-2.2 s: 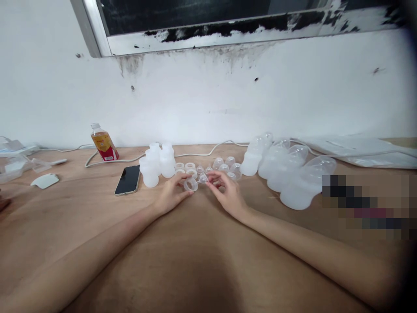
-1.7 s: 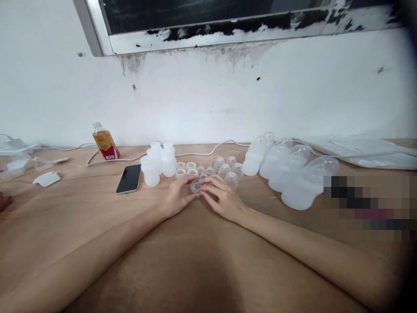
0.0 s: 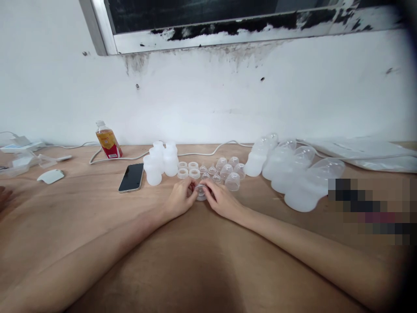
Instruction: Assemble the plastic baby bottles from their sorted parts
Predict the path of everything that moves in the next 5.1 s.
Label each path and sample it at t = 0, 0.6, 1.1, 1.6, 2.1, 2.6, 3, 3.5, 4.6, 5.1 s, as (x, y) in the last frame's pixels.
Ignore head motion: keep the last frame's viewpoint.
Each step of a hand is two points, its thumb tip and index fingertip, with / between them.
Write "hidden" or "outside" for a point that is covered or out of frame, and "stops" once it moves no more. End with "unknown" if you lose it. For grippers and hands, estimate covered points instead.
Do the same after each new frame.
translucent screw ring: (201, 193) (200, 191) (201, 190) (200, 189) (200, 193) (200, 189) (201, 187) (202, 184) (209, 181) (208, 181)
clear silicone nipple: (201, 189) (200, 188) (201, 193) (200, 194) (200, 196) (205, 193) (205, 185) (206, 182) (214, 180) (214, 181)
frosted baby bottle body: (153, 170) (153, 170) (153, 170) (153, 170) (153, 170) (153, 172) (153, 173) (188, 179) (191, 185) (190, 184)
left hand: (197, 189)/(199, 189) (197, 193)/(197, 189) (195, 193)/(196, 190) (195, 193)/(196, 190) (197, 190)/(196, 191) (175, 161)/(168, 149) (159, 166)/(148, 164) (194, 188)/(192, 176) (191, 195)/(188, 178) (192, 195)/(189, 178)
right hand: (204, 188)/(198, 188) (203, 190)/(200, 187) (205, 190)/(201, 188) (205, 192)/(199, 188) (202, 189)/(197, 190) (206, 188)/(193, 184) (201, 188)/(196, 180) (203, 181)/(199, 178) (207, 188)/(210, 175) (206, 190)/(204, 177)

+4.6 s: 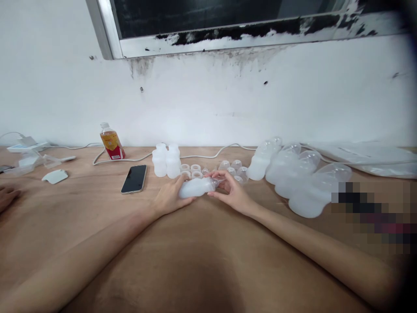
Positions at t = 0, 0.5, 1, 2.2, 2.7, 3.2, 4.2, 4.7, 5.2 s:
translucent screw ring: (212, 184) (211, 184) (210, 187) (212, 189) (213, 191) (214, 201) (203, 181) (204, 181) (209, 183)
clear silicone nipple: (218, 183) (217, 184) hidden hidden hidden hidden (209, 178) (210, 179) (214, 180)
frosted baby bottle body: (194, 188) (193, 187) (194, 188) (197, 189) (198, 193) (200, 199) (191, 186) (192, 187) (195, 189)
left hand: (194, 198)/(191, 181) (195, 198)/(192, 180) (193, 194)/(192, 177) (191, 195)/(195, 179) (198, 202)/(197, 183) (194, 204)/(197, 189) (194, 194)/(188, 181) (193, 194)/(188, 180) (197, 198)/(192, 182)
right hand: (210, 192)/(213, 178) (209, 194)/(207, 180) (208, 185)/(207, 180) (208, 180)/(211, 197) (208, 182)/(212, 193) (214, 187)/(215, 198) (240, 175)/(234, 170) (242, 173)/(235, 169) (225, 182)/(225, 172)

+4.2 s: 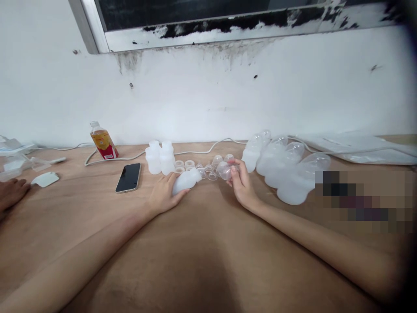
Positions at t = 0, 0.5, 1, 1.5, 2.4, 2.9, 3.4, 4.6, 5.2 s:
translucent screw ring: (196, 176) (197, 176) (202, 177) (200, 176) (205, 181) (206, 181) (262, 160) (261, 150) (261, 150)
clear silicone nipple: (202, 173) (203, 173) (207, 175) (206, 174) (211, 178) (213, 176) hidden hidden hidden
frosted baby bottle body: (185, 182) (186, 182) (189, 184) (188, 183) (191, 188) (194, 195) (256, 177) (256, 167) (256, 167)
clear dome cap: (224, 170) (225, 170) (219, 173) (213, 174) (212, 179) (214, 175) (266, 148) (264, 142) (264, 142)
left hand: (188, 189)/(182, 177) (187, 189)/(182, 176) (191, 193)/(186, 178) (190, 191)/(185, 177) (194, 196)/(190, 178) (201, 196)/(202, 190) (194, 189)/(194, 181) (197, 213)/(198, 187) (197, 212)/(198, 186)
right hand: (231, 169)/(226, 164) (233, 167)/(227, 163) (218, 175)/(217, 166) (216, 176)/(216, 168) (211, 181)/(207, 172) (215, 180)/(207, 170) (260, 159)/(262, 153) (202, 205)/(198, 184) (200, 209)/(196, 189)

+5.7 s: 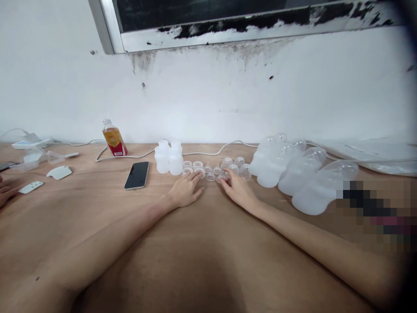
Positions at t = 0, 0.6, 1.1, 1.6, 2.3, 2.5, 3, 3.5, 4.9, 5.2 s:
translucent screw ring: (199, 173) (201, 186) (196, 177) (200, 180) (205, 185) (205, 185) (208, 186) (210, 188) stops
clear silicone nipple: (222, 177) (213, 196) (212, 190) (219, 180) (213, 177) (213, 177) (210, 183) (210, 185) (209, 192) (208, 194)
left hand: (204, 189)/(205, 175) (203, 191)/(206, 178) (199, 185)/(199, 170) (201, 187)/(198, 175) (205, 193)/(203, 180) (206, 193)/(203, 180) (206, 196)/(208, 179) (207, 188)/(208, 187) (205, 192)/(204, 188) (205, 192)/(204, 190)
right hand: (221, 179)/(221, 170) (211, 200)/(208, 196) (213, 192)/(208, 188) (218, 183)/(214, 174) (219, 186)/(209, 171) (220, 188)/(205, 175) (214, 188)/(209, 179) (212, 187)/(208, 185) (213, 190)/(207, 186) (214, 191)/(207, 188)

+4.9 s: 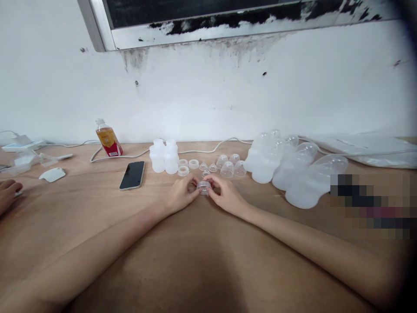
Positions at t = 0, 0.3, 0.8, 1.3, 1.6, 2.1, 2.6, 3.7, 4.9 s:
translucent screw ring: (204, 187) (204, 188) (203, 188) (203, 186) (203, 187) (203, 186) (202, 190) (208, 175) (209, 178)
clear silicone nipple: (204, 190) (204, 192) (203, 190) (203, 190) (203, 191) (203, 191) (202, 195) (214, 176) (216, 176)
frosted baby bottle body: (171, 159) (171, 159) (171, 159) (171, 159) (171, 159) (171, 159) (171, 159) (194, 179) (192, 181)
left hand: (200, 190)/(200, 186) (201, 190)/(200, 188) (200, 192)/(200, 189) (200, 189)/(202, 188) (198, 191)/(199, 189) (199, 190)/(199, 188) (202, 190)/(198, 189) (198, 182)/(192, 163) (194, 186)/(193, 175)
right hand: (208, 188)/(203, 184) (209, 189)/(203, 186) (207, 192)/(202, 187) (206, 190)/(201, 186) (206, 192)/(200, 185) (208, 189)/(201, 185) (206, 189)/(199, 187) (214, 172)/(212, 168) (210, 184)/(211, 170)

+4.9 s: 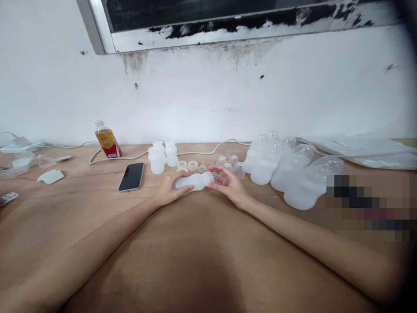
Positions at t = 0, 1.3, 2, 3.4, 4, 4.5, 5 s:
translucent screw ring: (208, 179) (210, 188) (209, 187) (200, 169) (197, 165) (197, 167) (200, 170)
clear silicone nipple: (215, 177) (216, 189) hidden (207, 166) (202, 162) (203, 163) (206, 166)
frosted baby bottle body: (191, 183) (195, 188) (197, 187) (188, 177) (186, 173) (186, 175) (188, 176)
clear dome cap: (238, 170) (238, 170) (238, 170) (237, 168) (223, 186) (215, 176) (223, 171)
left hand: (193, 187)/(192, 177) (192, 194)/(198, 178) (191, 192)/(199, 178) (193, 184)/(188, 170) (191, 181)/(186, 169) (192, 181)/(186, 169) (193, 183)/(189, 171)
right hand: (209, 185)/(210, 171) (211, 178)/(214, 195) (207, 184)/(213, 189) (236, 171)/(236, 164) (221, 181)/(229, 178) (220, 172)/(216, 174) (231, 164)/(227, 167)

